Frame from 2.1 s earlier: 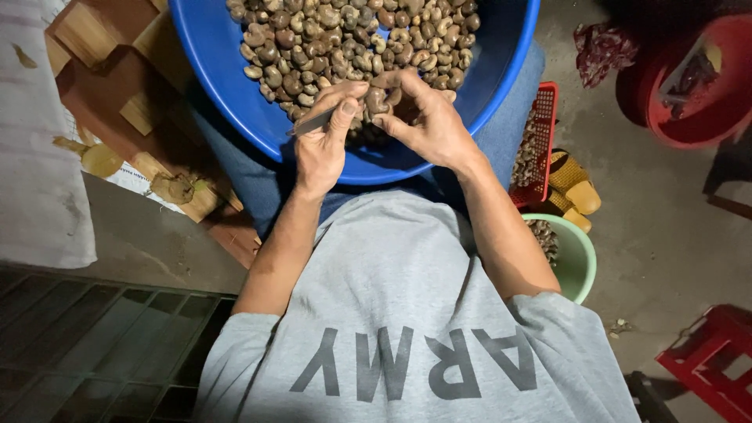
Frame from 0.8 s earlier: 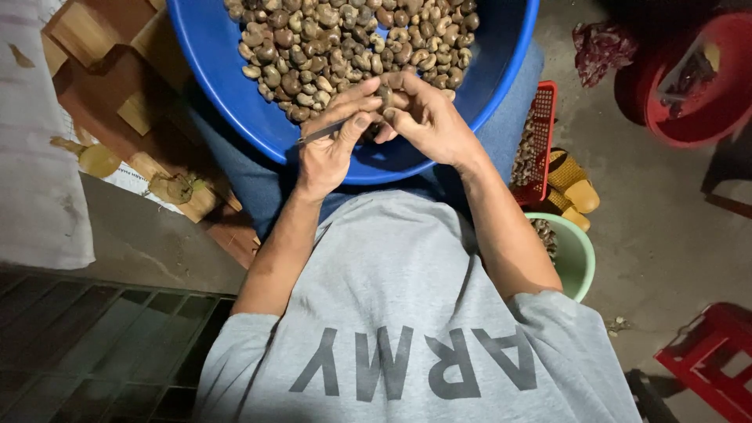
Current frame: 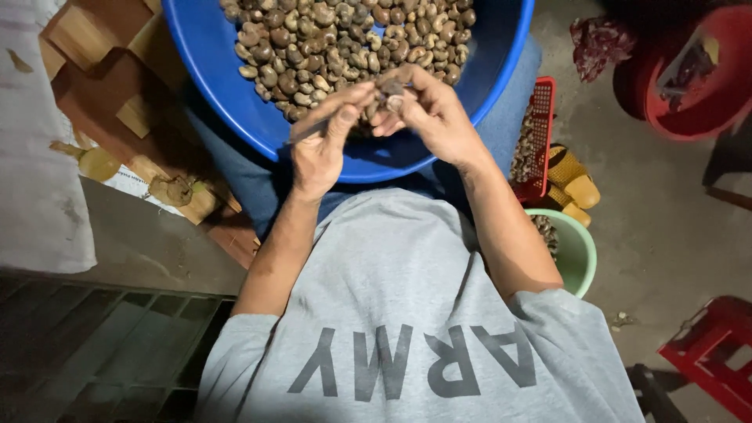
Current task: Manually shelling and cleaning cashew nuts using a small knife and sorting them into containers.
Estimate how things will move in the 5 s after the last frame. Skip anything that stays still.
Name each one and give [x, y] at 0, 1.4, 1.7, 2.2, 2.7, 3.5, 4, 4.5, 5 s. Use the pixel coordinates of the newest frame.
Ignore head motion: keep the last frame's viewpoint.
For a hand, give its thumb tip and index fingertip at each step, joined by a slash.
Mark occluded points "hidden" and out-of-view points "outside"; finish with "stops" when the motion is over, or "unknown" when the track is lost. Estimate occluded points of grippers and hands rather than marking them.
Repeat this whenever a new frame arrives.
small metal knife: [315, 127] [302, 111] [300, 110] [320, 116] [318, 119] stops
brown cashew nut: hidden hidden hidden [378, 77] [375, 85] [371, 95] [371, 86] [374, 85] [369, 94]
left hand: [355, 117]/[361, 96] [317, 96]/[325, 69] [317, 95]/[327, 68] [345, 103]/[355, 83] [351, 105]/[359, 85] [345, 102]/[353, 87] [350, 107]/[355, 86] stops
right hand: [394, 98]/[381, 85] [374, 109]/[379, 83] [368, 109]/[366, 74] [390, 80]/[379, 60] [377, 103]/[373, 66] [367, 115]/[370, 79] [371, 104]/[374, 68] [372, 102]/[385, 73] [366, 99]/[370, 90]

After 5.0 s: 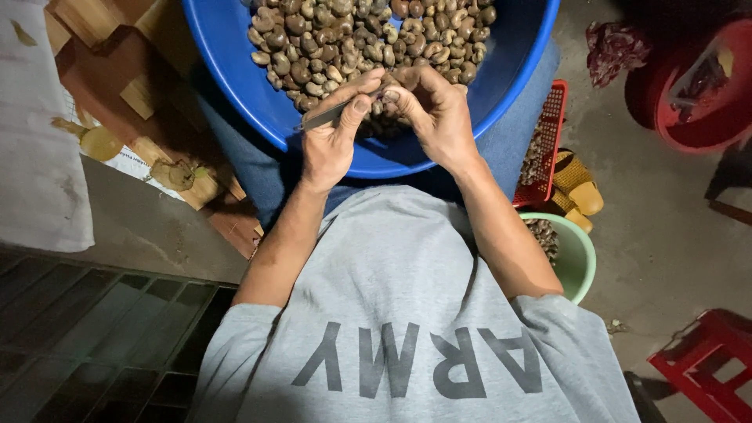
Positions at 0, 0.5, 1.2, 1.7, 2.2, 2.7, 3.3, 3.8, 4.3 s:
left hand: [369, 105]/[374, 85] [377, 107]/[383, 88] [368, 106]/[375, 83] [365, 97]/[372, 80] [361, 94]/[376, 79] [353, 91]/[362, 71] [352, 97]/[363, 78] [361, 106]/[370, 88] [367, 98]/[373, 88]
right hand: [386, 95]/[390, 86] [394, 97]/[385, 67] [400, 99]/[394, 82] [553, 185]/[554, 193] [554, 186]/[561, 179] [388, 120]/[398, 94] [406, 86]/[399, 73] [394, 99]/[393, 82] [394, 96]/[389, 67]

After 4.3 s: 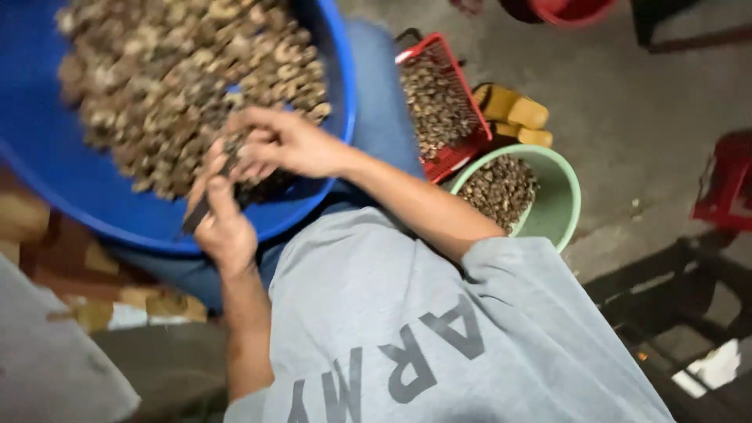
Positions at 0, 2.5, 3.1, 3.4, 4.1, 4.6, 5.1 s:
small metal knife: [206, 200] hidden hidden [195, 182] [249, 133] [255, 126] [253, 127]

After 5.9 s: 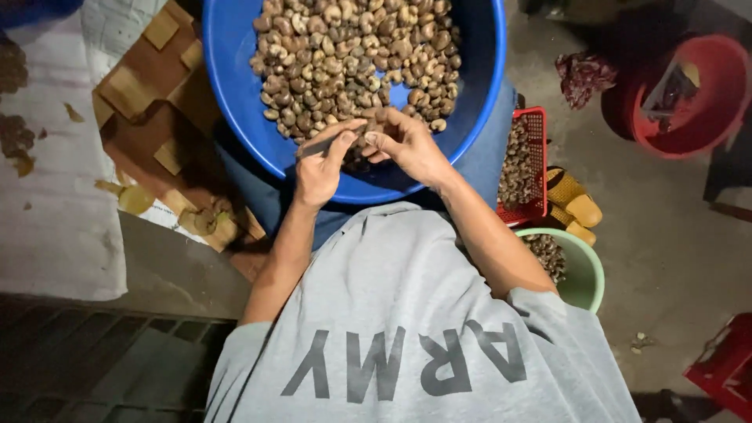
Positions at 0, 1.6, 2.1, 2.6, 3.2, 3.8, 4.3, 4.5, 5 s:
small metal knife: [325, 143] [307, 151] [302, 150] [299, 150] [303, 145] [301, 143] [317, 145] stops
brown cashew nut: hidden hidden hidden hidden hidden [339, 117] [359, 121] stops
left hand: [352, 134]/[360, 124] [330, 130]/[338, 123] [321, 132]/[331, 123] [320, 130]/[330, 121] [316, 126]/[325, 111] [316, 125]/[327, 109] [343, 135]/[353, 123] stops

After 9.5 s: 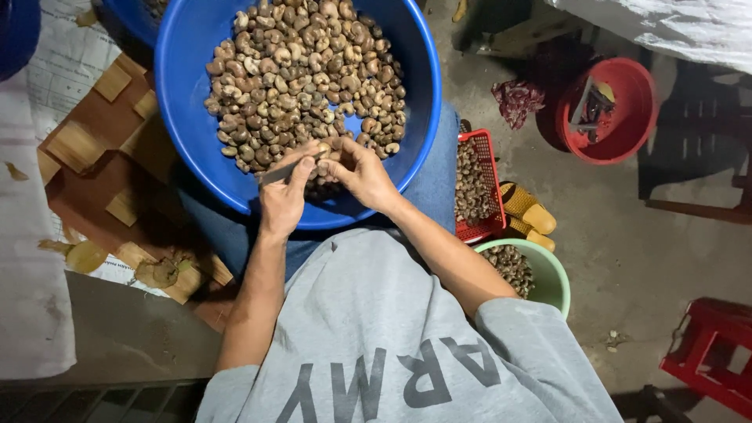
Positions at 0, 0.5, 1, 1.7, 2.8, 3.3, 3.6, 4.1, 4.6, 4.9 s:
left hand: [310, 158]/[316, 149] [312, 159]/[321, 151] [304, 158]/[313, 146] [298, 156]/[306, 146] [305, 153]/[314, 146] [290, 153]/[302, 141] [291, 153]/[297, 138] [291, 149]/[300, 136] [300, 155]/[309, 144] [304, 161]/[314, 149]
right hand: [322, 163]/[322, 145] [332, 154]/[318, 147] [331, 157]/[319, 143] [326, 161]/[317, 144] [506, 218]/[500, 232] [523, 230]/[539, 222] [419, 141]/[403, 110] [334, 132]/[326, 124] [331, 150]/[326, 135] [328, 160]/[323, 137]

